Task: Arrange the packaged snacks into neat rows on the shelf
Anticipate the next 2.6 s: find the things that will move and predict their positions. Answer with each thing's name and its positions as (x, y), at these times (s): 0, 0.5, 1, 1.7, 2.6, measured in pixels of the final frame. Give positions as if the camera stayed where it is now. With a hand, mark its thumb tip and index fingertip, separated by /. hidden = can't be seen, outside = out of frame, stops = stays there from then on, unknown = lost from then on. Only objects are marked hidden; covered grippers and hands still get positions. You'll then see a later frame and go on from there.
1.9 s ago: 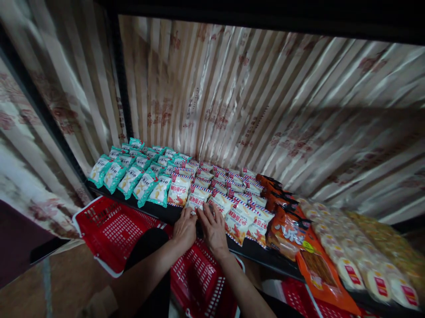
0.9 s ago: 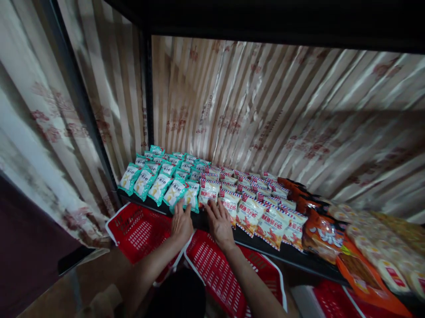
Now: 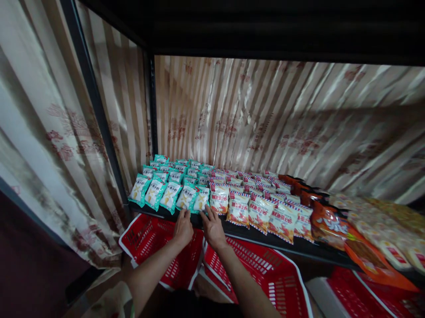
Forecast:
left hand: (186, 221)/(191, 211) (182, 222)/(188, 212) (169, 218)/(177, 209) (158, 210)/(163, 200) (147, 200)/(146, 194)
right hand: (207, 222)/(200, 212) (197, 216)/(191, 205) (193, 213)/(191, 200) (178, 212)/(174, 200) (153, 205)/(149, 196)

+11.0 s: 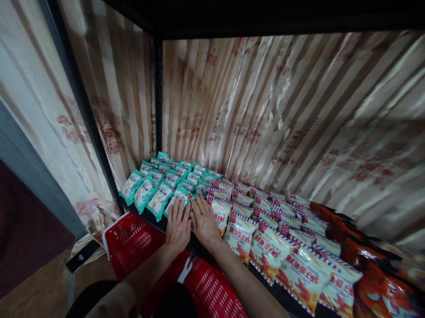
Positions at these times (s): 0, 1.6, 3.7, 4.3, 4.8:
right hand: (193, 213)/(191, 201) (347, 145)/(329, 97) unknown

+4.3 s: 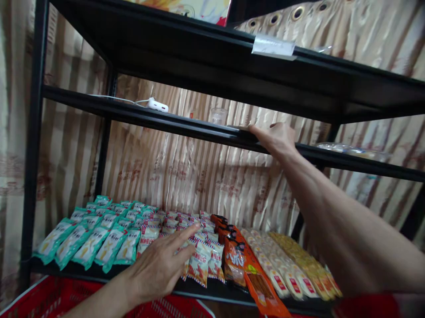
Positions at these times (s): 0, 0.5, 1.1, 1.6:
smartphone in a white case: (251, 129) (275, 129) (216, 239) outside
left hand: (177, 259)/(196, 251) (213, 231)/(221, 227) (193, 230)/(206, 216) (187, 317)/(204, 294)
right hand: (252, 127)/(263, 137) (303, 146)/(295, 151) (213, 280)/(247, 254) outside

